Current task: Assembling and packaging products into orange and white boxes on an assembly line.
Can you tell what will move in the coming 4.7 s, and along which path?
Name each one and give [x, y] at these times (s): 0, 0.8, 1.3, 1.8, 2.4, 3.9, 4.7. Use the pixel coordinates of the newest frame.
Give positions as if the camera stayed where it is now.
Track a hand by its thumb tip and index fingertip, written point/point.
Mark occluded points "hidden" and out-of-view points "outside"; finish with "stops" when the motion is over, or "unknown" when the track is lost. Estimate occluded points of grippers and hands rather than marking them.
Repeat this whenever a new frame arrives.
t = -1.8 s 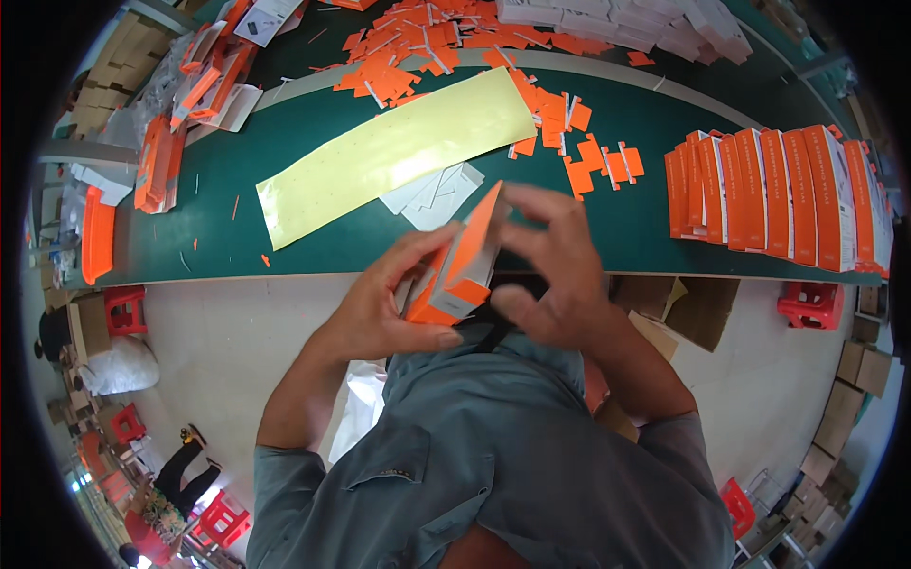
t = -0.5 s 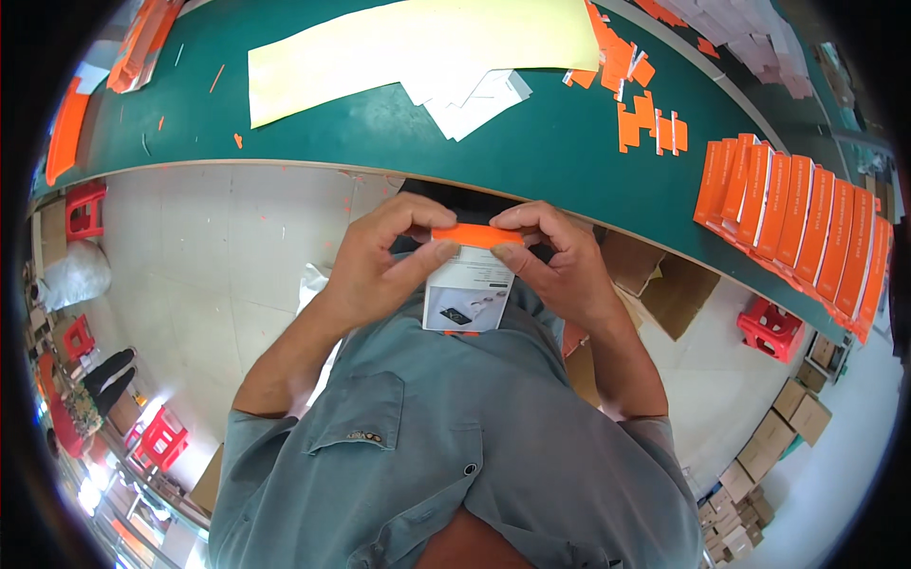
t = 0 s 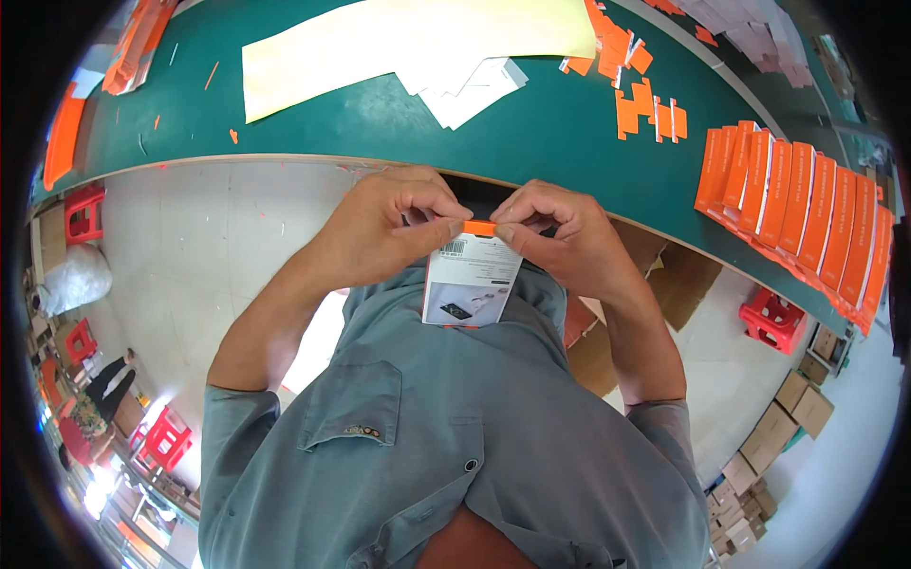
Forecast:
orange and white product box: [471, 275] [522, 165] [525, 176] [525, 176] [525, 176] [535, 158] [532, 164]
long yellow sticker sheet: [417, 36] [417, 36] [414, 30] [420, 25] [403, 23] [435, 36] [435, 36]
left hand: [452, 235]/[462, 223] [288, 132]/[274, 118] [251, 72]/[234, 66] [227, 84]/[256, 63] [359, 71]/[369, 73] [519, 112]/[537, 53] [510, 134]/[543, 84]
right hand: [501, 233]/[501, 231] [567, 148]/[565, 125] [425, 82]/[419, 31] [418, 46]/[407, 29] [383, 57]/[375, 34] [570, 94]/[571, 85] [559, 148]/[566, 95]

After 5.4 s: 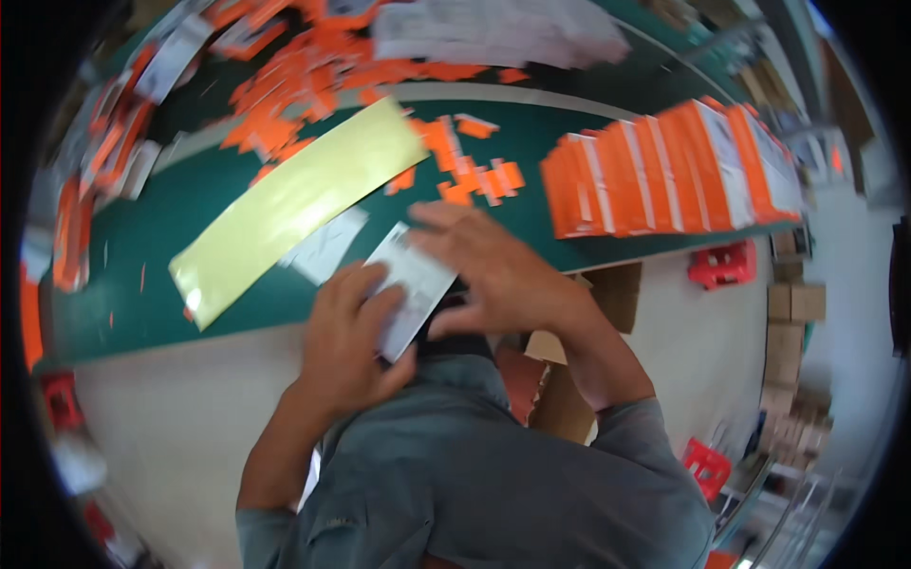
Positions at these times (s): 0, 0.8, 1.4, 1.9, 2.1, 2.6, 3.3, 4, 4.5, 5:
orange and white product box: [406, 289] [743, 162] [709, 146] [681, 147] [673, 142] [710, 144] [763, 160] [780, 171] stops
stack of orange and white boxes: [655, 176] [655, 176] [655, 176] [615, 187] [609, 184] [655, 174] [707, 169] [716, 178] stops
white tray with charger and cable: hidden [603, 24] [603, 24] [603, 24] [603, 24] [603, 24] [603, 24] [614, 17] [437, 230] [434, 229]
left hand: [405, 350]/[397, 294] [368, 298]/[357, 237] [528, 171]/[517, 152] [551, 160]/[541, 135] [542, 158]/[534, 140] [617, 153]/[596, 130] [661, 159]/[633, 138] [322, 258]/[294, 212] [207, 123]/[192, 100] [222, 213]/[202, 177]
right hand: [435, 303]/[416, 231] [711, 182]/[755, 160] [642, 269]/[672, 259] [689, 236]/[679, 228] [695, 234]/[684, 223] [715, 226]/[703, 215] [719, 233]/[740, 212] [600, 21]/[631, 20] [463, 269]/[465, 203] [452, 270]/[459, 209]

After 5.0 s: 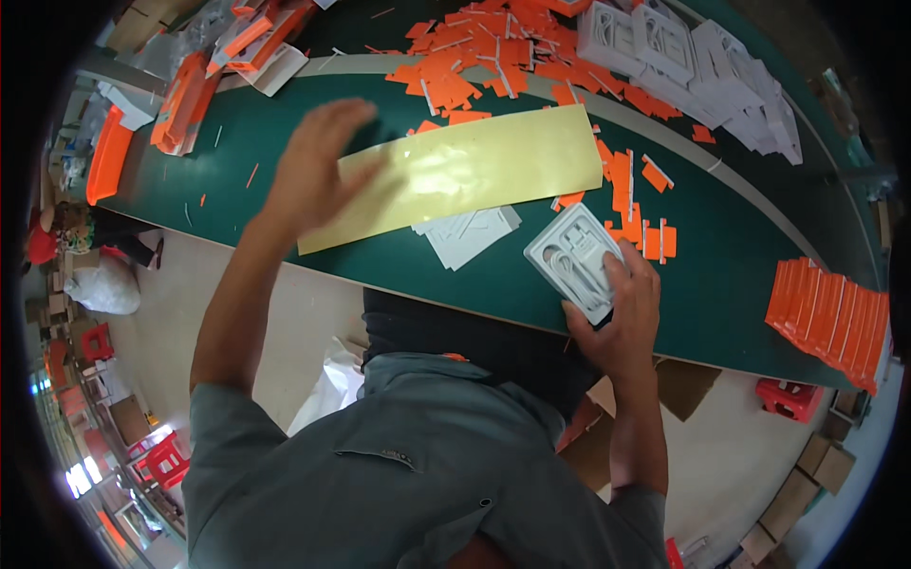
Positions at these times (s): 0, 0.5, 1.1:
long yellow sticker sheet: [455, 171] [433, 164] [420, 170]
white paper leaflet: [464, 238] [452, 223] [446, 263]
left hand: [365, 150]/[354, 106] [378, 198]/[366, 157] [396, 282]/[400, 259]
right hand: [575, 305]/[610, 256] [424, 291]/[432, 230] [457, 313]/[443, 291]

